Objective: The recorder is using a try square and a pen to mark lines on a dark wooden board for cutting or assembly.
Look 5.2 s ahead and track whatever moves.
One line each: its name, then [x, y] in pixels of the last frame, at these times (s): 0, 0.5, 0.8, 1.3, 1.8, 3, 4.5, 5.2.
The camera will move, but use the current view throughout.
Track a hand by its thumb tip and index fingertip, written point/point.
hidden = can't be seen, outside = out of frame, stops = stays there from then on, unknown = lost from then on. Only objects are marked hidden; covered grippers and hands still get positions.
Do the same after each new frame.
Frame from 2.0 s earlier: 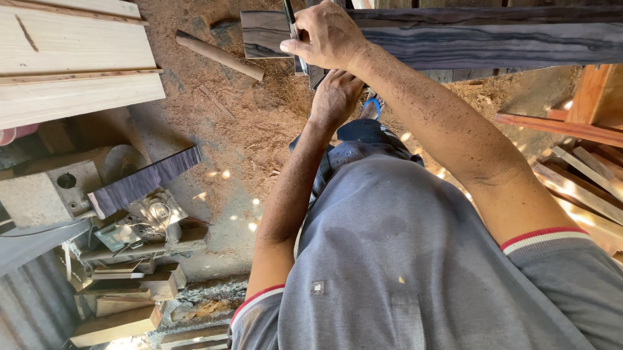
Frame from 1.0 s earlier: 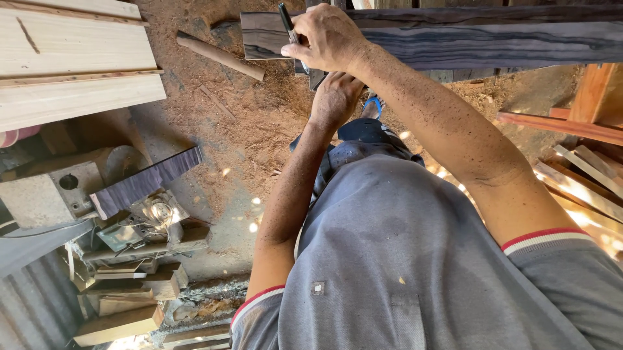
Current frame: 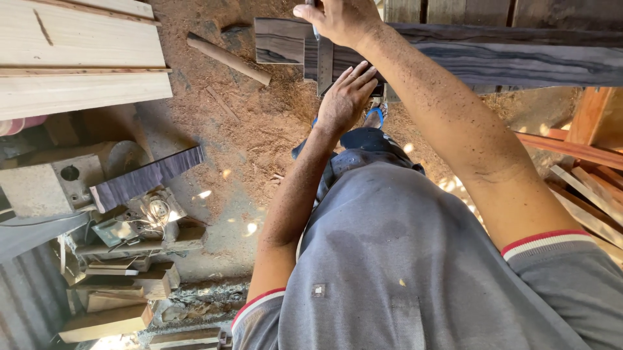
pen: [313, 16] [310, 6] [311, 18] [308, 36] [301, 38] [427, 87] outside outside
metal try square: [325, 60] [325, 55] [322, 57] [321, 66] [324, 74] [377, 18] outside outside
dark striped wooden board: [467, 64] [467, 64] [467, 64] [467, 64] [467, 64] [467, 64] [497, 71] [501, 72]
dark brown wooden board: [433, 33] [433, 33] [433, 33] [433, 33] [433, 33] [433, 33] [491, 51] [479, 58]
left hand: [370, 96]/[375, 79] [370, 94]/[375, 77] [367, 95]/[373, 77] [368, 92]/[373, 73] [369, 91]/[372, 78] [394, 126]/[400, 110] [437, 96]/[451, 43] [441, 96]/[455, 41]
right hand: [297, 13]/[313, 9] [296, 10]/[314, 10] [298, 15]/[314, 14] [297, 40]/[322, 37] [292, 52]/[313, 42] [409, 92]/[406, 103] outside outside

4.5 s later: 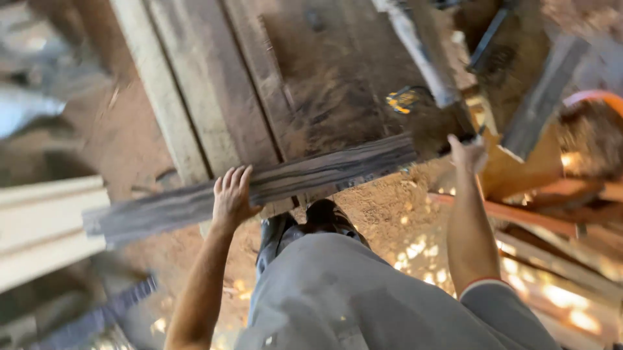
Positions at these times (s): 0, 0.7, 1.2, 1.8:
pen: [480, 134] [468, 111] [253, 172] [141, 201]
metal try square: [461, 134] [440, 139] hidden hidden
dark striped wooden board: [265, 187] [235, 199] [134, 260] [134, 260]
dark brown wooden board: [248, 177] [199, 199] [87, 289] [87, 289]
left hand: [261, 205]/[247, 167] [264, 204]/[250, 165] [229, 233]/[219, 218] [154, 262]/[154, 259]
right hand: [450, 135]/[471, 136] [462, 119]/[463, 125] [254, 181]/[252, 175] [141, 215]/[132, 205]

